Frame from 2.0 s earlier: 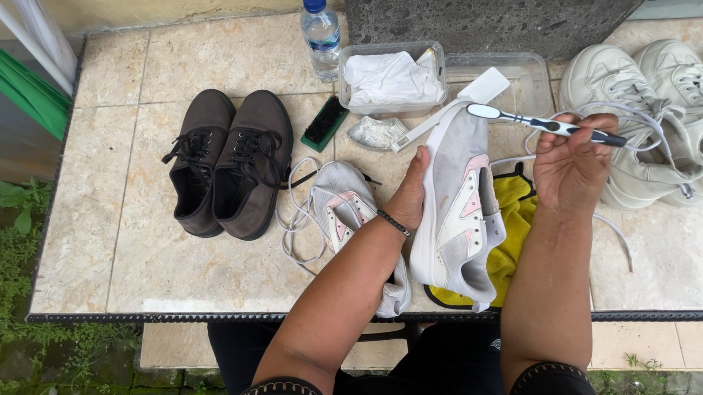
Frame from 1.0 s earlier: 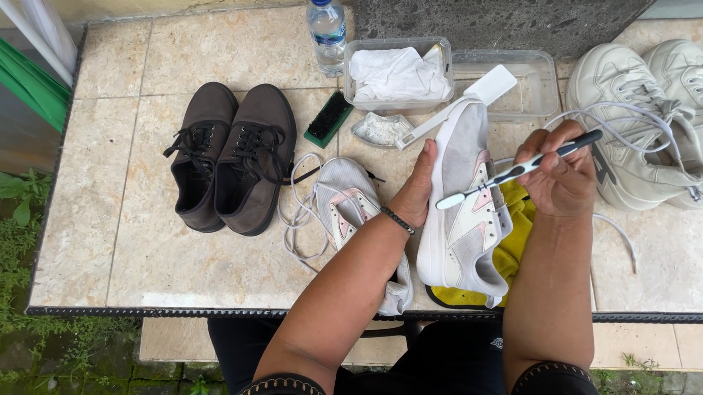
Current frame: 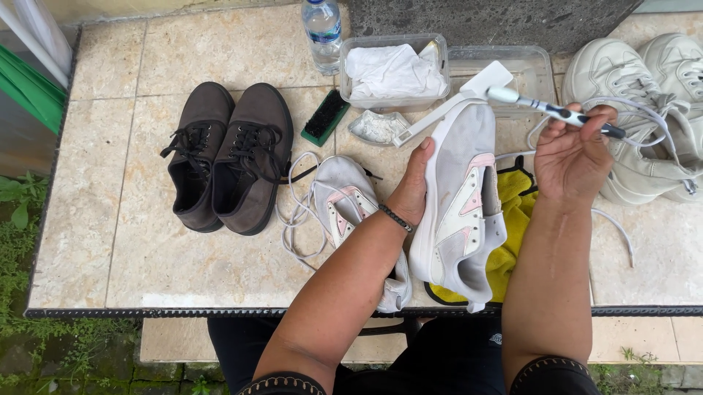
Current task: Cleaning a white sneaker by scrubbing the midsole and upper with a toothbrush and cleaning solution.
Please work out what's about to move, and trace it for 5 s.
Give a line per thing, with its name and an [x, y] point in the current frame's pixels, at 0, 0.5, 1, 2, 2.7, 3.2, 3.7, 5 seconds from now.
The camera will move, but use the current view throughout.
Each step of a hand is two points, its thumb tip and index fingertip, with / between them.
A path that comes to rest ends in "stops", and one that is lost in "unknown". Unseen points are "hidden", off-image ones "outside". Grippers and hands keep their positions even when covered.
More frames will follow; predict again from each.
black and white toothbrush: [555, 111] [547, 138] [538, 130] [561, 150] [547, 132] [543, 156] [547, 126] [559, 122]
unlaced white and pink sneaker: [458, 204] [452, 203] [451, 205] [441, 200] [439, 200] [439, 201] [447, 204] [454, 206]
left hand: [425, 139]/[454, 140] [421, 133]/[439, 130] [418, 128]/[430, 128] [409, 132]/[455, 131] [403, 132]/[441, 131] [403, 133]/[437, 131] [410, 132]/[442, 133] [423, 141]/[443, 129]
right hand: [596, 116]/[606, 111] [586, 126]/[585, 121] [573, 122]/[583, 118] [602, 133]/[593, 128] [587, 125]/[593, 114] [576, 138]/[569, 134] [589, 121]/[594, 110] [594, 142]/[594, 137]

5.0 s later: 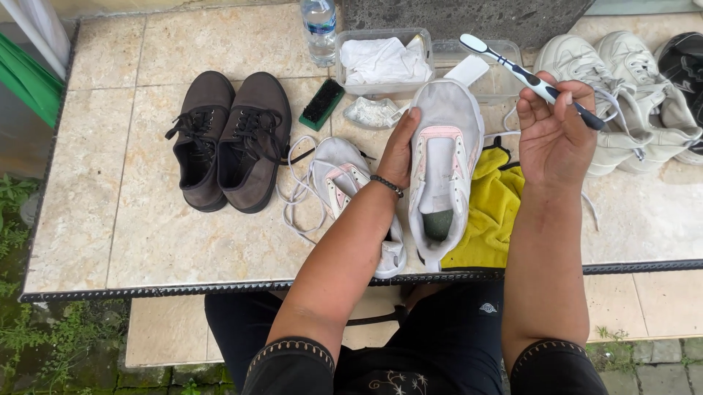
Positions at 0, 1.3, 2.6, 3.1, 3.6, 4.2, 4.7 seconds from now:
black and white toothbrush: [532, 80] [525, 277] [563, 145] [644, 138] [606, 165] [574, 173] [512, 162]
unlaced white and pink sneaker: [445, 170] [447, 172] [455, 185] [517, 185] [500, 187] [482, 193] [448, 190]
laced white and pink sneaker: [348, 194] [348, 194] [348, 194] [348, 194] [348, 194] [352, 202] [323, 181]
left hand: [414, 110]/[431, 101] [420, 115]/[426, 103] [428, 113]/[454, 114] [417, 105]/[429, 99] [389, 143]/[388, 134] [360, 220]/[352, 185] [420, 209]/[404, 148]
right hand: [562, 94]/[562, 91] [542, 245]/[529, 254] [506, 155]/[526, 153] [601, 108]/[640, 108] [606, 120]/[639, 129] [578, 129]/[606, 140] [491, 129]/[516, 128]

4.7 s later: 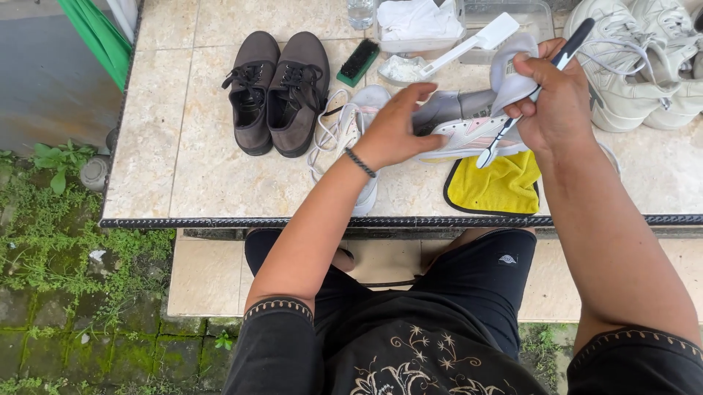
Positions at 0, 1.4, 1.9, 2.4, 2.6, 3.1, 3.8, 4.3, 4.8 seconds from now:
black and white toothbrush: [535, 93] [569, 145] [538, 154] [517, 162] [530, 161] [512, 160] [506, 159] [516, 154] [515, 156]
unlaced white and pink sneaker: [475, 124] [498, 133] [497, 131] [495, 125] [496, 124] [494, 124] [495, 125] [495, 125] [494, 118]
left hand: [447, 141]/[437, 89] [481, 122]/[483, 101] [470, 121]/[478, 97] [458, 111]/[479, 85] [457, 107]/[473, 85] [456, 108]/[469, 88] [455, 111]/[469, 91] [449, 110]/[461, 91] [455, 112]/[467, 87]
right hand: [518, 62]/[541, 61] [604, 155]/[593, 154] [564, 182]/[561, 170] [529, 188]/[522, 175] [539, 188]/[532, 175] [521, 184]/[523, 160] [509, 186]/[514, 160] [522, 181]/[524, 158] [518, 182]/[522, 160]

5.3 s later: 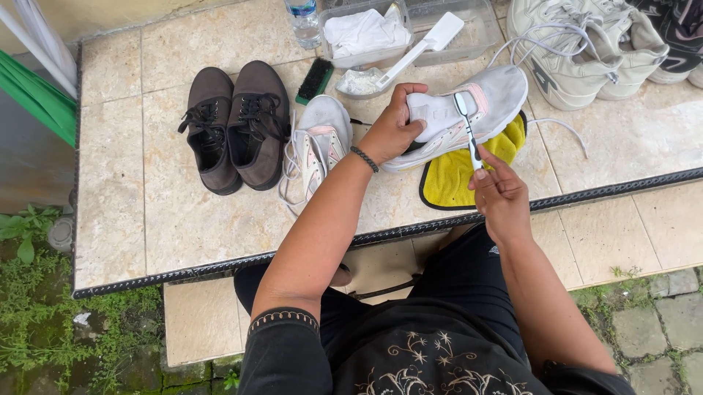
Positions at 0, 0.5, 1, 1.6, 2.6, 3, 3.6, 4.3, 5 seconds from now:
black and white toothbrush: [471, 145] [486, 135] [465, 141] [450, 151] [482, 148] [482, 145] [446, 165] [454, 166] [483, 156]
unlaced white and pink sneaker: [459, 120] [457, 117] [456, 115] [456, 117] [460, 126] [455, 134] [452, 125] stops
left hand: [419, 126]/[424, 94] [423, 132]/[427, 101] [419, 135]/[420, 100] [419, 137]/[419, 94] [429, 119]/[419, 88] [431, 122]/[444, 106] [412, 136]/[414, 102] [415, 141]/[418, 105] [417, 136]/[419, 101]
right hand: [481, 172]/[479, 149] [495, 163]/[493, 141] [479, 165]/[474, 143] [464, 175]/[460, 154] [488, 169]/[483, 156] [487, 167]/[486, 146] [457, 190]/[456, 164] [464, 194]/[462, 165] [488, 182]/[490, 156]

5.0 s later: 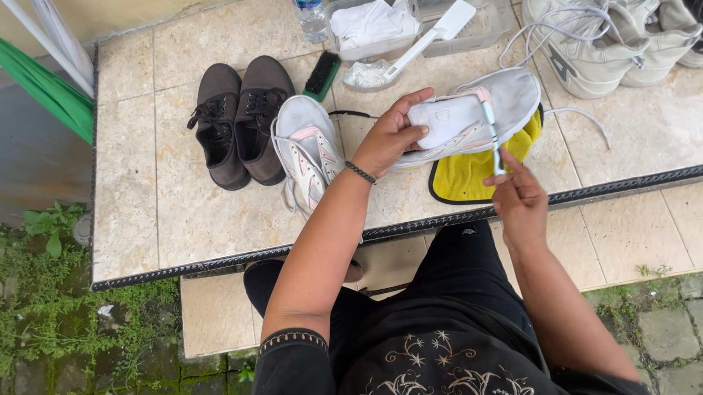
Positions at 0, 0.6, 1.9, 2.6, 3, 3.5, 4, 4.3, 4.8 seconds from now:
black and white toothbrush: [495, 150] [547, 147] [523, 132] [493, 138] [514, 135] [497, 141] [500, 131] [496, 137] [529, 129]
unlaced white and pink sneaker: [466, 120] [459, 128] [439, 142] stops
left hand: [426, 130]/[428, 94] [462, 147]/[453, 101] [442, 153]/[433, 125] [444, 145]/[428, 127] [446, 144]/[426, 129] [445, 143]/[428, 128] [444, 143]/[427, 128] [444, 142]/[427, 128] [441, 150]/[426, 131]
right hand: [501, 178]/[503, 150] [546, 175]/[554, 148] [530, 162]/[527, 135] [508, 163]/[499, 141] [528, 158]/[522, 134] [511, 159]/[504, 135] [508, 157]/[502, 128] [507, 159]/[497, 132] [540, 153]/[535, 128]

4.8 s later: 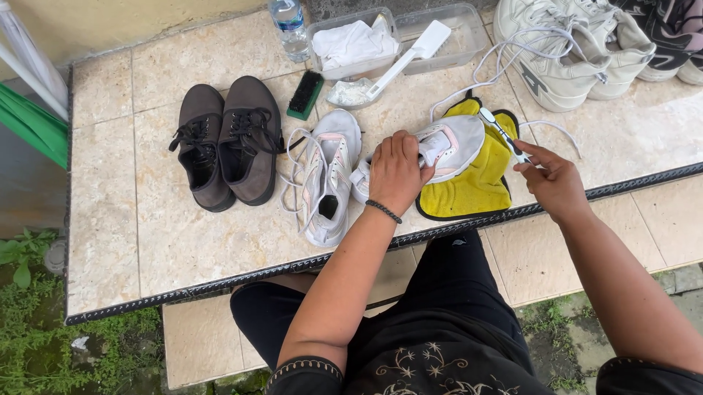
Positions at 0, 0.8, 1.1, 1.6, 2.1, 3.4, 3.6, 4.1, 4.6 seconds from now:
black and white toothbrush: [511, 144] [487, 140] [503, 147] [500, 152] [501, 155] [482, 149] [498, 161] [491, 163] [491, 171]
right hand: [522, 166]/[517, 142] [499, 159]/[491, 137] [517, 168]/[510, 145] [516, 176]/[510, 155] [511, 177]/[506, 155] [492, 168]/[485, 146] [514, 183]/[508, 159] [510, 186]/[502, 164] [503, 194]/[498, 167]

